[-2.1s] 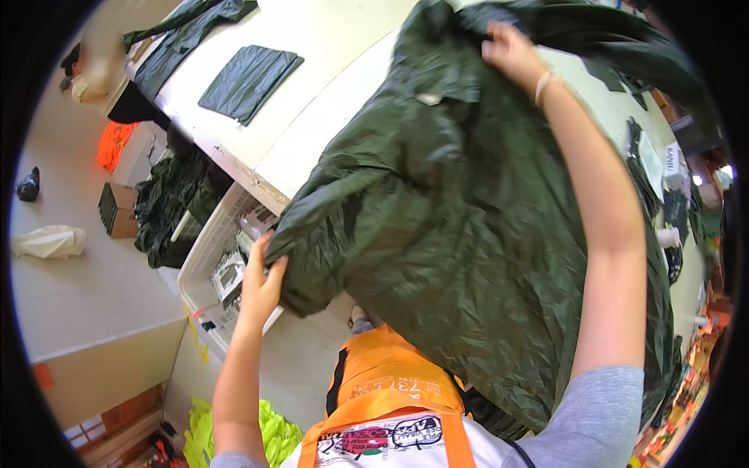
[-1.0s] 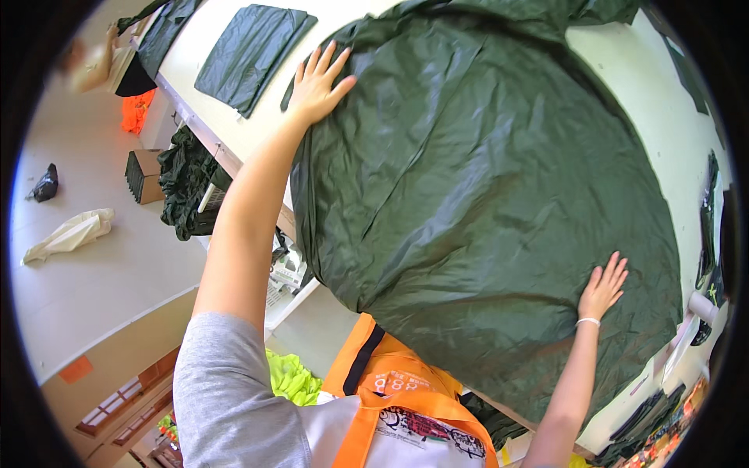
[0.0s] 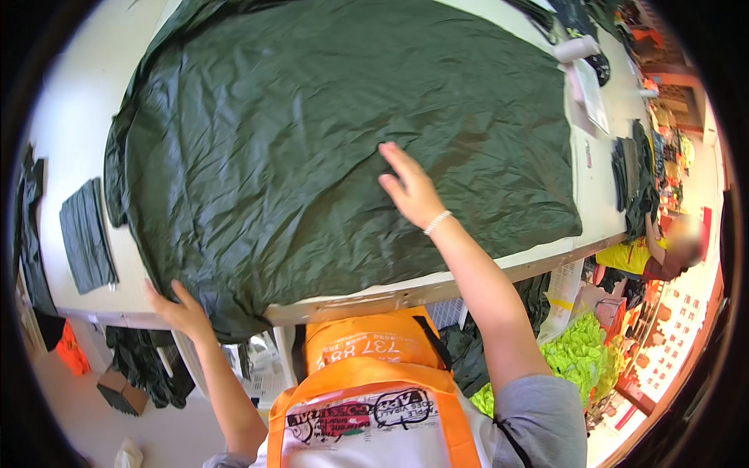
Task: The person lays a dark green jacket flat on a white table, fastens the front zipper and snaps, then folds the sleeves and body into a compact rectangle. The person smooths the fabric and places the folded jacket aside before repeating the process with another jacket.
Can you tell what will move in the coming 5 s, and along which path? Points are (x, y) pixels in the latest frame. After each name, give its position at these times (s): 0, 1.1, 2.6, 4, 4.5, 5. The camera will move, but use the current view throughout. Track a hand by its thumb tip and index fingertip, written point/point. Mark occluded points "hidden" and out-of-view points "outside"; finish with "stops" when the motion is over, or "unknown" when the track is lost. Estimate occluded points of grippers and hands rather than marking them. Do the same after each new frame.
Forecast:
dark green jacket: (345, 146) (350, 167) (311, 155) (375, 126) (401, 122) (439, 136)
left hand: (174, 282)/(147, 281) (193, 328)/(204, 318) (154, 255)/(150, 261) (283, 171)/(266, 137) (277, 185)/(263, 146) (245, 234)/(218, 201)
right hand: (380, 182)/(384, 150) (519, 280)/(524, 246) (473, 191)/(467, 163) (533, 146)/(523, 156) (495, 158)/(492, 175) (554, 110)/(556, 118)

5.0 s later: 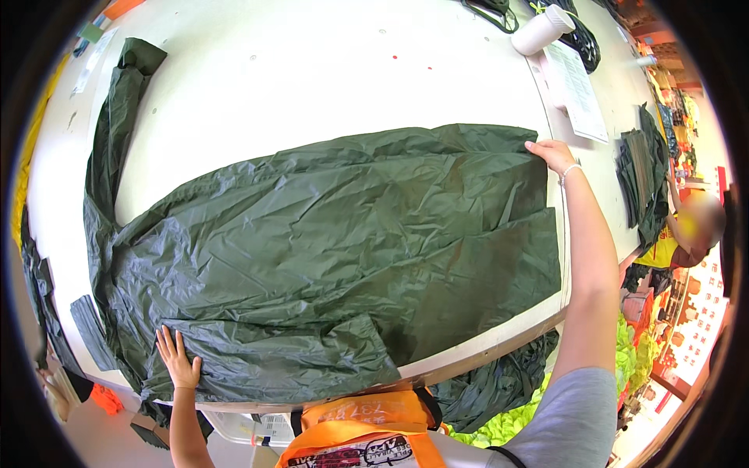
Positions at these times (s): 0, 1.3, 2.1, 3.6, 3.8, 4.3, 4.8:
dark green jacket: (339, 252) (275, 264) (208, 306) (249, 339) (254, 320) (173, 352) (208, 356)
left hand: (199, 353)/(174, 329) (127, 213)/(118, 204) (68, 287)/(76, 297) (185, 385)/(175, 376) (192, 388)/(172, 373) (194, 392)/(187, 381) (176, 398)/(170, 387)
right hand: (527, 144)/(533, 152) (552, 79)/(550, 70) (526, 151)/(498, 116) (483, 335)/(479, 321) (317, 287)/(305, 267) (102, 229)/(109, 205) (429, 335)/(434, 314)

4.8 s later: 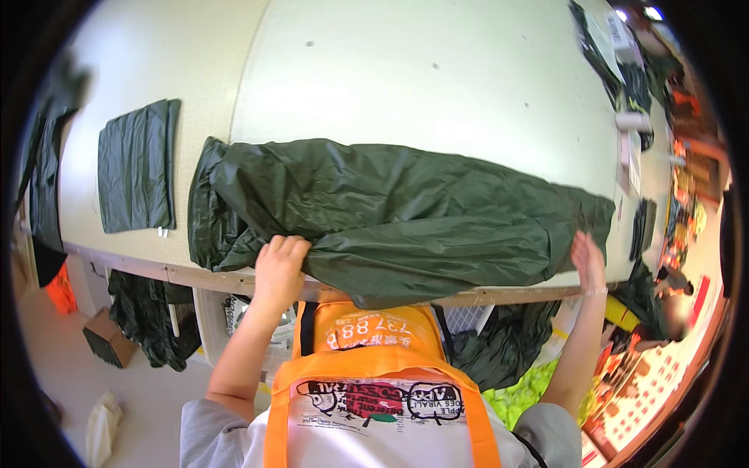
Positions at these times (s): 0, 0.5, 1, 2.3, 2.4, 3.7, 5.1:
dark green jacket: (398, 216) (383, 233) (467, 259) (514, 201) (510, 200) (317, 192) (344, 206)
left hand: (297, 268)/(306, 247) (226, 186)/(212, 140) (217, 153)/(221, 150) (454, 184)/(448, 145) (466, 192)/(459, 155) (465, 194)/(460, 174) (233, 160)/(213, 162)
right hand: (586, 236)/(575, 233) (677, 348)/(679, 331) (660, 381)/(662, 376) (571, 241)/(579, 249) (565, 245)/(570, 253) (301, 197)/(285, 168) (422, 207)/(417, 173)

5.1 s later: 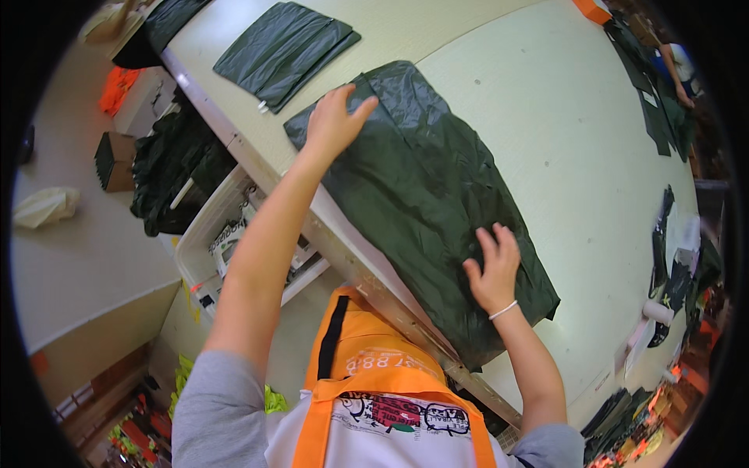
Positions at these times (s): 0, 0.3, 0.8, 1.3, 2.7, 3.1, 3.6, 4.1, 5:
dark green jacket: (421, 205) (425, 192) (410, 173) (403, 167) (404, 176) (410, 180) (429, 202) (439, 213) (435, 232)
left hand: (373, 104)/(353, 95) (390, 78)/(376, 78) (381, 85)/(369, 85) (304, 74)/(302, 77) (322, 161)/(317, 149) (351, 178)/(336, 158) (346, 212)/(348, 225) (349, 195)/(357, 208) (439, 184)/(452, 146)
right hand: (473, 253)/(488, 225) (516, 208)/(519, 226) (398, 178)/(413, 171) (408, 137)/(419, 128) (424, 103)/(425, 112) (431, 116)/(418, 79) (479, 148)/(493, 152) (455, 126)/(465, 131) (469, 144)/(475, 171)

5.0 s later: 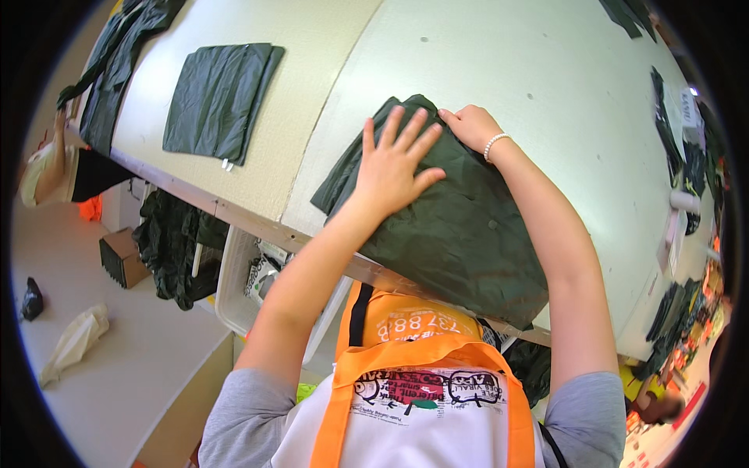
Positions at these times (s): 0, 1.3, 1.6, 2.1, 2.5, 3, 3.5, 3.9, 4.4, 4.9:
dark green jacket: (445, 216) (474, 211) (471, 211) (473, 212) (474, 214) (479, 228) (500, 219) (492, 228) (492, 202) (562, 202)
left hand: (430, 171)/(426, 128) (439, 170)/(446, 133) (442, 176)/(446, 132) (453, 244)/(458, 195) (499, 235)/(501, 202) (459, 221)/(482, 208) (478, 212)/(491, 214) (405, 191)/(406, 175) (448, 157)/(415, 141) (490, 215)/(491, 181)
right hand: (443, 111)/(460, 133) (485, 220)/(508, 185) (459, 231)/(476, 192) (548, 261)/(569, 251) (565, 280)/(579, 260) (442, 193)/(443, 159) (541, 254)/(543, 239) (540, 254)/(542, 234) (554, 195)/(561, 190) (606, 242)/(615, 233)

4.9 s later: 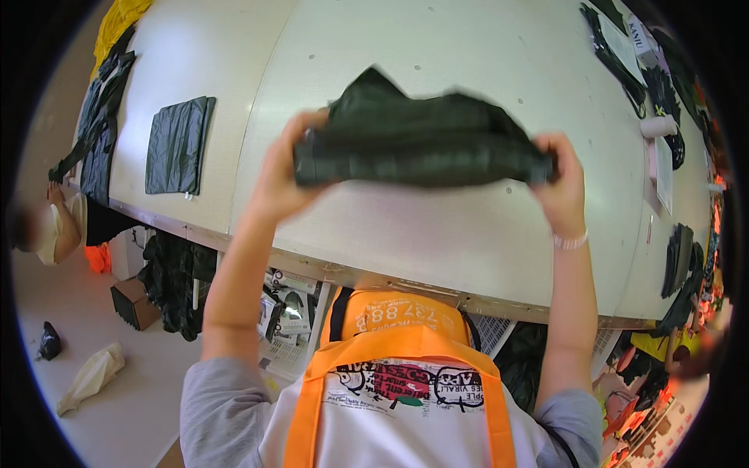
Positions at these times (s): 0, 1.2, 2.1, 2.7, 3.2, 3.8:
dark green jacket: (421, 138) (402, 207) (384, 235) (291, 132) (289, 127) (468, 236)
flat dark green pouch: (178, 146) (178, 146) (178, 146) (178, 146) (178, 150) (338, 175)
left hand: (343, 175)/(332, 145) (332, 184)/(310, 177) (354, 279)/(323, 266) (332, 206)/(326, 184) (219, 153)/(201, 143) (355, 209)/(353, 200)
right hand: (517, 169)/(525, 154) (462, 180)/(484, 178) (409, 261)/(465, 233) (291, 188)/(298, 139) (304, 174)/(296, 133) (450, 270)/(466, 248)

